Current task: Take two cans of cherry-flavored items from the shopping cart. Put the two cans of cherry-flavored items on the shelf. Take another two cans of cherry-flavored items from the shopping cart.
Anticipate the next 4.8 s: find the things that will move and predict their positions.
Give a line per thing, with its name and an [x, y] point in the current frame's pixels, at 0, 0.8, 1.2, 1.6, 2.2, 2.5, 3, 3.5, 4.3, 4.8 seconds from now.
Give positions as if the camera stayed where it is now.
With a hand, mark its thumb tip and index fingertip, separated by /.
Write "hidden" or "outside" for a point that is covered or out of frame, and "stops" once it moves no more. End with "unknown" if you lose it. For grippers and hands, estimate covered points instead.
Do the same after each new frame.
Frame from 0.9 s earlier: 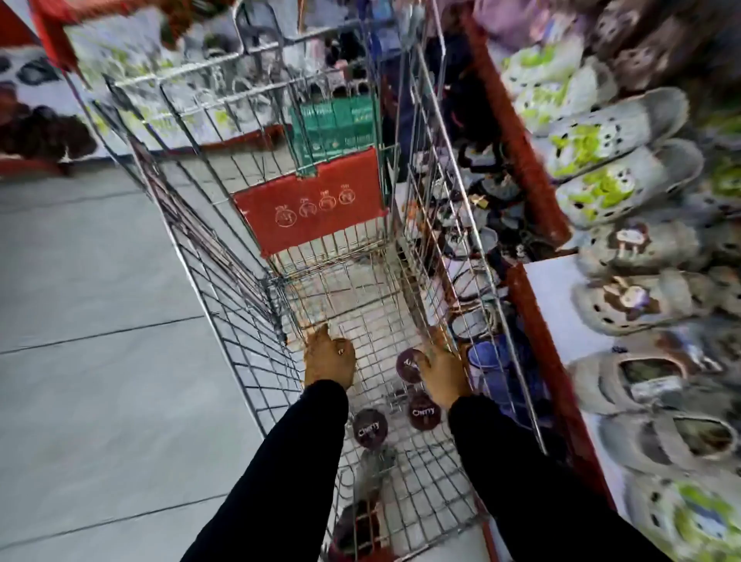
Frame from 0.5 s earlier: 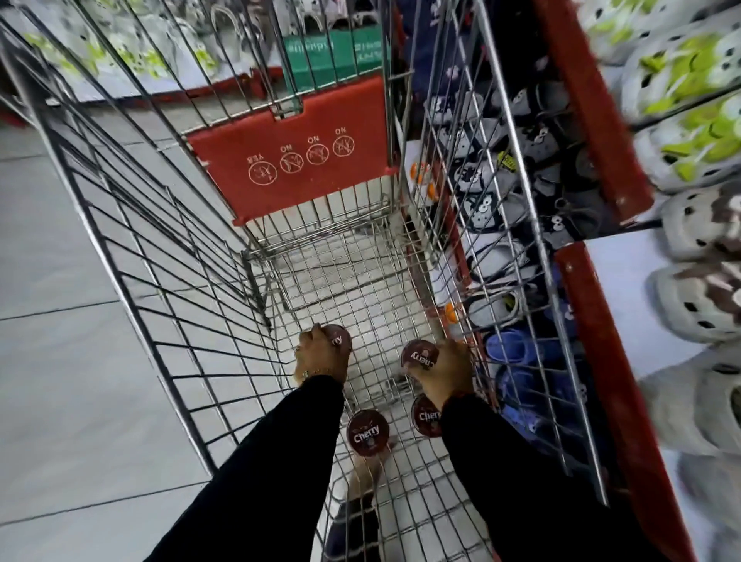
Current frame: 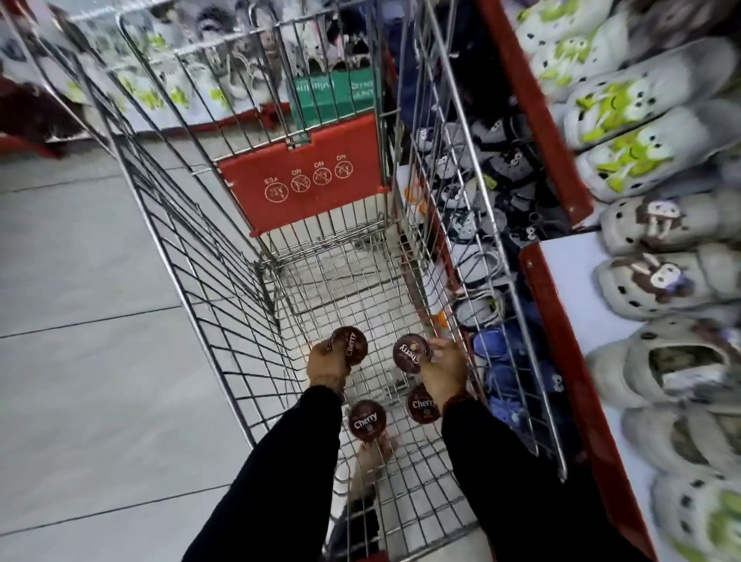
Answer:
round maroon Cherry tin: [348, 345] outside hidden hidden hidden hidden hidden hidden hidden hidden
round maroon Cherry tin: [411, 352] outside hidden hidden hidden hidden hidden hidden hidden hidden
left hand: [344, 341]/[342, 346] outside unknown
right hand: [421, 353]/[432, 343] outside unknown

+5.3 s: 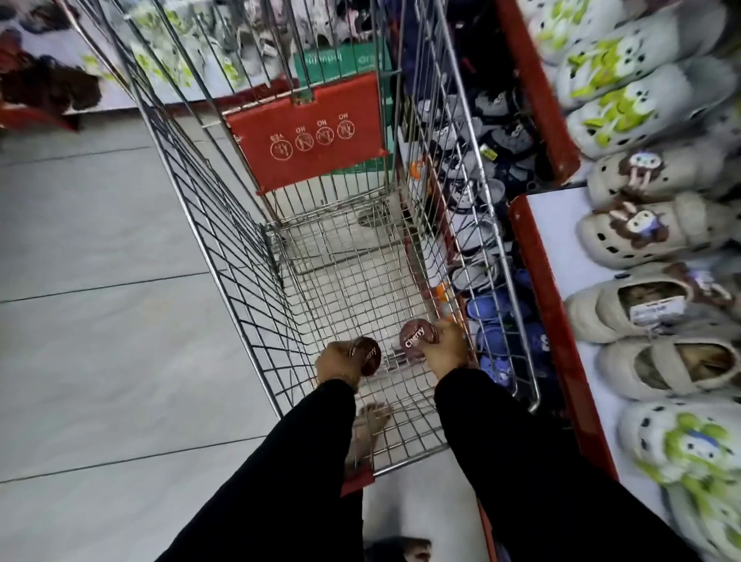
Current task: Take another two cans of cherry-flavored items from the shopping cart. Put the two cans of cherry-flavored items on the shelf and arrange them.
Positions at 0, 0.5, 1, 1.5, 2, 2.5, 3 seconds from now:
round maroon Cherry tin: [365, 355] [386, 324] hidden hidden hidden hidden hidden
round maroon Cherry tin: [418, 337] [481, 310] hidden hidden hidden hidden hidden
left hand: [362, 346]/[353, 348] [374, 312]/[365, 312] unknown
right hand: [418, 344]/[432, 329] [490, 333]/[513, 301] unknown

